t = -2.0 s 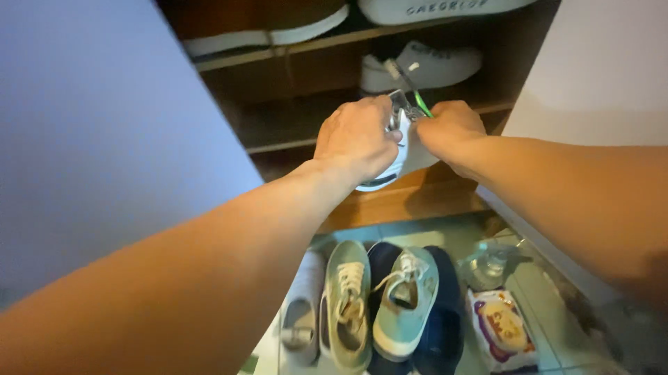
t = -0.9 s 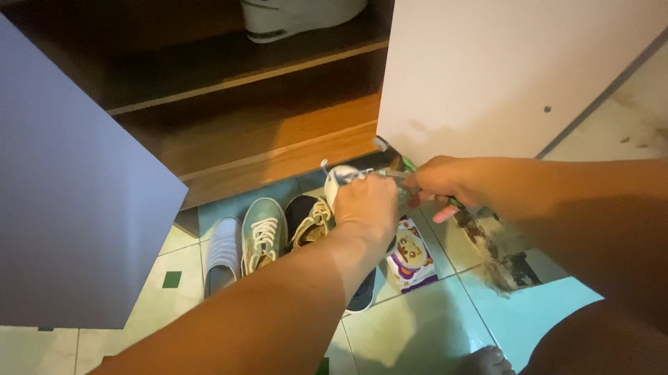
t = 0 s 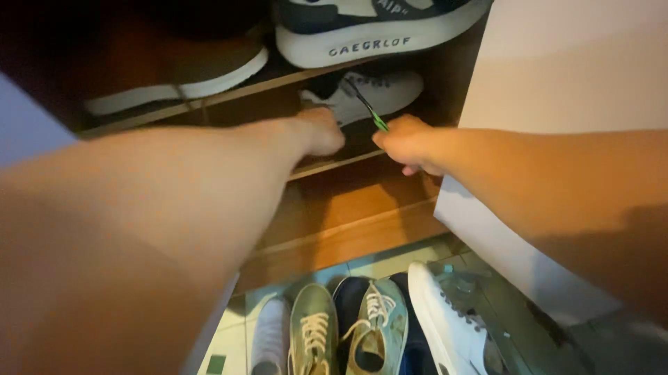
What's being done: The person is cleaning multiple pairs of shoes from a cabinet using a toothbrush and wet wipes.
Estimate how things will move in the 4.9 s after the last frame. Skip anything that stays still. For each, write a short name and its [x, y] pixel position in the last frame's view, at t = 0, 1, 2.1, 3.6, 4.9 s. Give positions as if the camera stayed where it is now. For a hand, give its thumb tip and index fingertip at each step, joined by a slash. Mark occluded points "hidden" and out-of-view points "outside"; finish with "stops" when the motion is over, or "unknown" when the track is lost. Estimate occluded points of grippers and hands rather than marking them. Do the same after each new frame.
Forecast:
white sneaker with grey laces: [362, 96] [361, 126] outside outside [274, 350]
green and black toothbrush: [379, 122] [374, 121] [411, 302] [502, 288] [442, 204]
left hand: [336, 139]/[328, 130] [365, 147]/[345, 135] outside outside/[330, 335] [188, 297]/[222, 298]
right hand: [377, 141]/[383, 150] [378, 141]/[378, 148] [383, 275]/[382, 299] [471, 262]/[448, 284] [403, 221]/[418, 241]

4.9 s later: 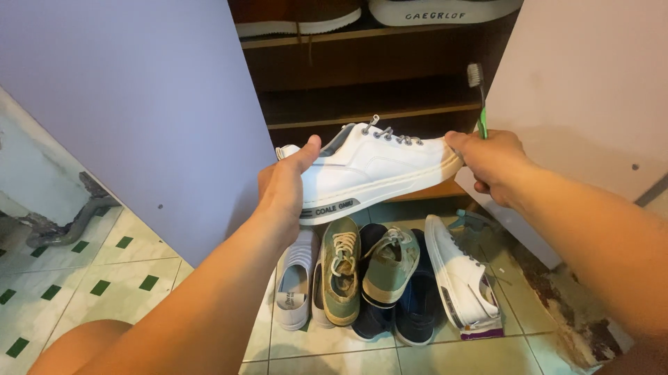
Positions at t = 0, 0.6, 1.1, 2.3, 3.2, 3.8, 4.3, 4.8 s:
white sneaker with grey laces: [367, 172] [367, 172] [382, 190] [369, 150] hidden hidden hidden hidden
green and black toothbrush: [483, 123] [460, 128] [374, 145] [358, 117] hidden hidden hidden hidden
left hand: [313, 140]/[316, 166] [320, 138]/[318, 166] [360, 141]/[331, 135] [341, 98]/[340, 117] unknown
right hand: [452, 135]/[460, 153] [445, 141]/[451, 153] [385, 153]/[376, 156] [368, 120]/[358, 119] unknown

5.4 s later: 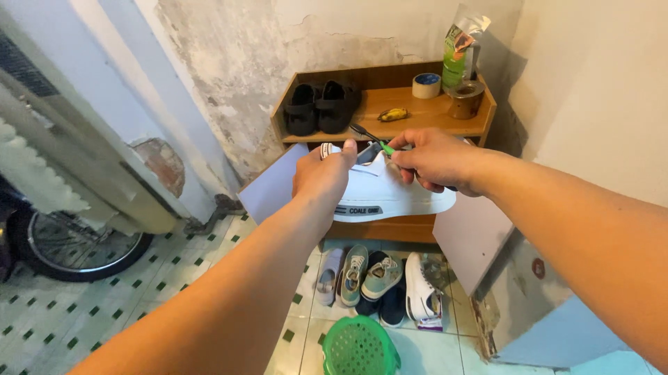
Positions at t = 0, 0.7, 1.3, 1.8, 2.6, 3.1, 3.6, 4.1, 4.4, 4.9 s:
white sneaker with grey laces: [382, 190] [375, 121] [383, 101] [373, 100] [368, 157] [374, 201] [374, 208] stops
green and black toothbrush: [387, 149] [409, 95] [421, 106] [406, 116] [400, 166] [400, 201] [399, 206] [414, 199] [423, 199] [427, 194]
left hand: [350, 145]/[344, 155] [347, 90]/[345, 109] [352, 77]/[349, 96] [348, 77]/[344, 94] [351, 143]/[350, 154] [360, 188]/[361, 194] [360, 195]/[361, 201] [355, 197]/[356, 201] stops
right hand: [393, 161]/[388, 155] [406, 91]/[409, 100] [421, 109]/[422, 117] [413, 112]/[415, 120] [401, 167]/[404, 172] [401, 202]/[405, 207] [401, 206]/[402, 209] [416, 203]/[415, 203] [425, 205]/[426, 208] [428, 200]/[429, 197]

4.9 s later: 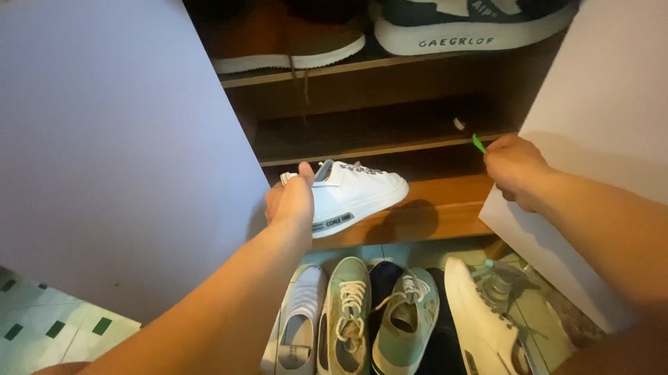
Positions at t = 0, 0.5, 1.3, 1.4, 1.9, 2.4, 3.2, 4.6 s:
white sneaker with grey laces: [349, 198] [363, 196] [345, 206] [345, 200] [357, 212] [364, 210] [335, 221] [335, 221]
green and black toothbrush: [479, 145] [448, 147] [410, 150] [442, 115] [399, 165] [398, 164] [390, 206] [422, 261]
left hand: [305, 166]/[301, 187] [320, 155]/[323, 170] [311, 172]/[309, 192] [312, 169]/[310, 190] [327, 182]/[329, 201] [357, 206]/[347, 210] [386, 175]/[392, 177] [436, 230]/[443, 231]
right hand: [488, 159]/[486, 153] [493, 151]/[495, 155] [442, 151]/[432, 146] [459, 127]/[450, 119] [431, 164]/[419, 161] [420, 173]/[411, 173] [427, 216]/[417, 219] [490, 334]/[494, 342]

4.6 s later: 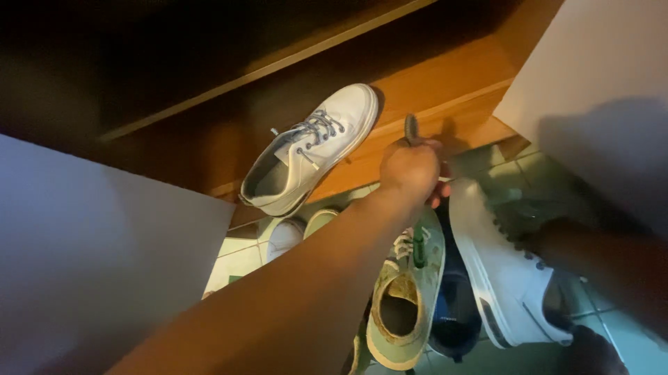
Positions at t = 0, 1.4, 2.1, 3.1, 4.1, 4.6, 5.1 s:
green and black toothbrush: [416, 198] [324, 218] [296, 262] [286, 293] [270, 279] [285, 250] [258, 261]
purple and white wet wipes pack: hidden [518, 95] [305, 82] [320, 136] [314, 131] [295, 93] [277, 91]
left hand: [428, 148]/[439, 143] [355, 91]/[369, 106] [208, 47]/[303, 79] outside/[244, 65] [183, 100]/[263, 90] [177, 88]/[248, 62] [159, 80]/[226, 56]
right hand: [513, 240]/[518, 245] outside/[576, 5] outside [206, 210]/[246, 31] [341, 57]/[337, 26] outside/[303, 13] [338, 34]/[293, 23]

